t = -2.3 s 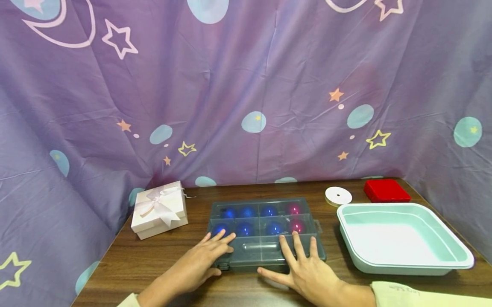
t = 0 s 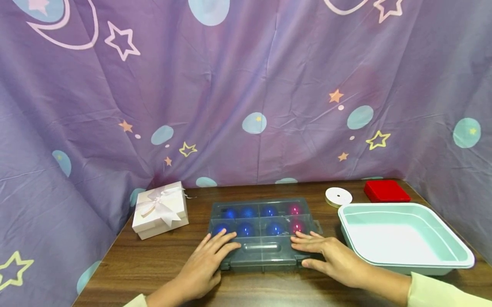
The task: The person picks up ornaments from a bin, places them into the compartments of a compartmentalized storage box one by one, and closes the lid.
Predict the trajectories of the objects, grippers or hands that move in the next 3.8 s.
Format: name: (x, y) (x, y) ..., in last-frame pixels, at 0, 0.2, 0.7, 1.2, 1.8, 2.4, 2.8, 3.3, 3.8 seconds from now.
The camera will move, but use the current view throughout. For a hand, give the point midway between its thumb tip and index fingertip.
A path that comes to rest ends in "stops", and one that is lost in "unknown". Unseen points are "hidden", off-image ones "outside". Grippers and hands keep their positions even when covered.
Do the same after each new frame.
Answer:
left hand: (235, 255) (236, 254) (243, 256) (241, 257) (250, 260) (252, 261) (241, 257) (236, 257) (236, 254)

